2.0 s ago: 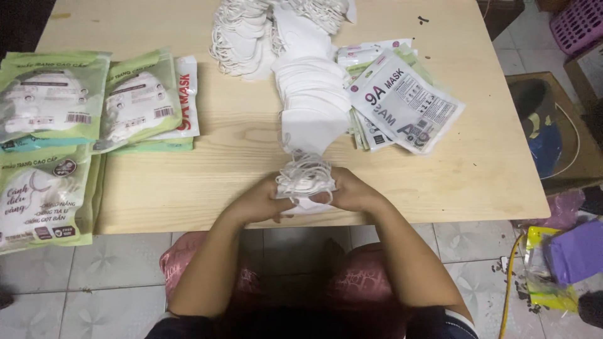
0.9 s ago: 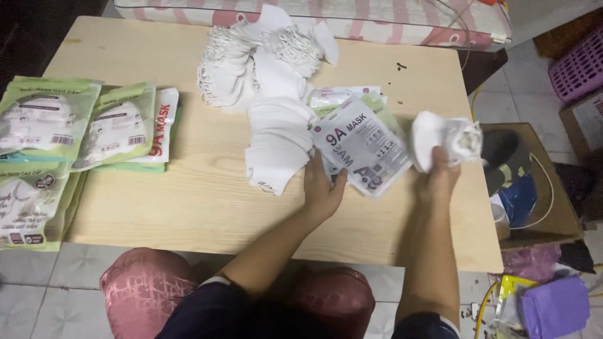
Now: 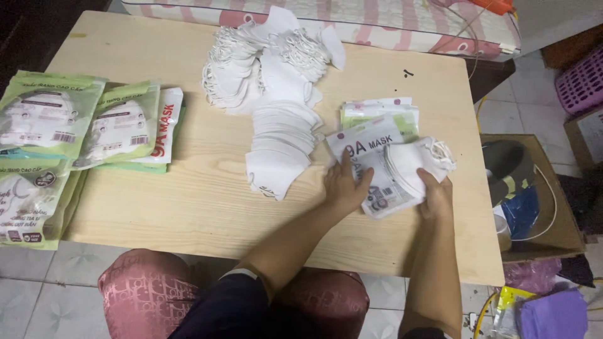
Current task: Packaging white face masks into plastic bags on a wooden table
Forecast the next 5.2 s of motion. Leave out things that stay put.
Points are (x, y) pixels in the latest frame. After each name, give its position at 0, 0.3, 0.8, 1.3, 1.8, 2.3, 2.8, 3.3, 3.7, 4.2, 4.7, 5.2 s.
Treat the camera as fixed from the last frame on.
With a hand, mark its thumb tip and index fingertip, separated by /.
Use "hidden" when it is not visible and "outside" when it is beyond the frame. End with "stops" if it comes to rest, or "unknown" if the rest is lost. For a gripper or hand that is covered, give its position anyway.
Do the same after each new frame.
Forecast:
bundle of white face masks: (418, 164) (450, 187) (412, 234) (319, 238) (316, 245) (284, 246) (206, 254) (220, 239) (216, 245) (190, 238) (192, 247) (150, 254)
white 9A MASK plastic bag: (375, 167) (381, 183) (193, 250) (206, 251) (198, 236) (160, 232) (151, 234) (145, 244) (135, 248) (169, 249) (185, 261) (171, 250)
left hand: (371, 172)/(346, 150) (367, 184)/(350, 158) (206, 209)/(226, 191) (225, 221)/(233, 208) (216, 272)/(237, 251) (219, 255)/(203, 227) (206, 249)/(207, 237) (187, 233)/(193, 225) (193, 248)/(191, 228) (215, 276)/(214, 254) (133, 267)/(102, 242) (151, 254)/(159, 254)
right hand: (419, 169)/(426, 160) (444, 188)/(459, 180) (410, 233)/(434, 219) (323, 247)/(340, 233) (319, 250)/(338, 239) (285, 247)/(318, 240) (219, 254)/(228, 241) (223, 244)/(232, 223) (213, 246)/(224, 233) (226, 243)/(225, 236) (248, 226)/(250, 221) (231, 201)/(232, 201)

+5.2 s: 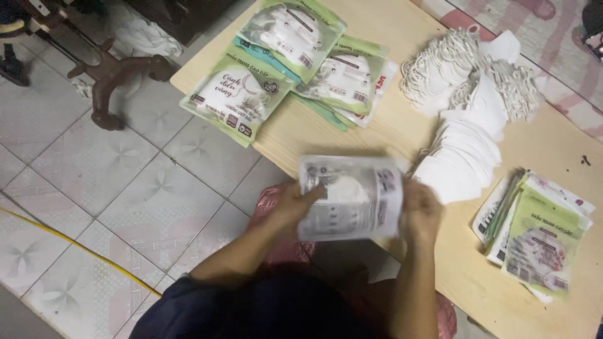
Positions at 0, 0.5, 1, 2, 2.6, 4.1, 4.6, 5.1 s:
bundle of white face masks: (345, 193) (343, 188) (350, 193) (360, 72) (341, 65) stops
white 9A MASK plastic bag: (351, 197) (356, 189) (355, 192) (369, 72) (350, 69) stops
white folded face mask: hidden hidden hidden hidden hidden (436, 177) (425, 178) (420, 169)
left hand: (327, 189)/(325, 191) (340, 193)/(337, 190) (339, 195)/(336, 187) (310, 29)/(293, 14) (303, 37)/(294, 13) (422, 152)/(421, 146) (412, 162)/(415, 164) (407, 149)/(415, 149)
right hand: (408, 184)/(407, 184) (343, 181)/(350, 163) (363, 220)/(376, 199) (377, 74)/(395, 72) (373, 81)/(403, 81) (452, 183)/(464, 180) (459, 172)/(468, 175) (476, 116)/(490, 117)

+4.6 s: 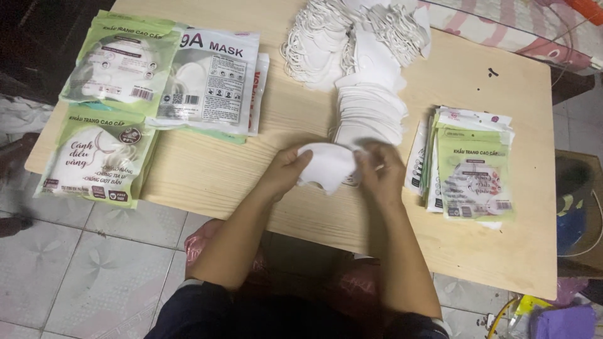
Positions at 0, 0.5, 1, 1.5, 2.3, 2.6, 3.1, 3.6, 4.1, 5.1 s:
row of stacked white masks: (370, 121) (363, 129) (355, 149) (365, 137) stops
white folded face mask: (327, 166) (318, 159) (312, 161) (315, 177) (321, 176) (318, 185) (314, 190) (314, 193) hidden hidden
white folded face mask: hidden hidden hidden hidden (374, 179) (352, 217) (337, 203) (333, 202) (313, 175) hidden
white folded face mask: hidden hidden hidden hidden hidden hidden hidden hidden (354, 162) (332, 194)
left hand: (310, 154)/(317, 152) (296, 146)/(306, 141) (288, 144)/(296, 134) (298, 154)/(306, 153) (301, 155)/(313, 159) (307, 166)/(317, 175) (316, 172)/(329, 176) (322, 177)/(331, 181) (295, 155)/(306, 154) (314, 166)/(326, 170)
right hand: (351, 150)/(363, 149) (350, 84)/(370, 76) (357, 125)/(370, 111) (349, 170)/(362, 140) (395, 165)/(400, 162) (353, 195)/(358, 186) (340, 181)/(344, 175) (334, 181)/(339, 175) (358, 172)/(370, 152) (340, 180)/(344, 176)

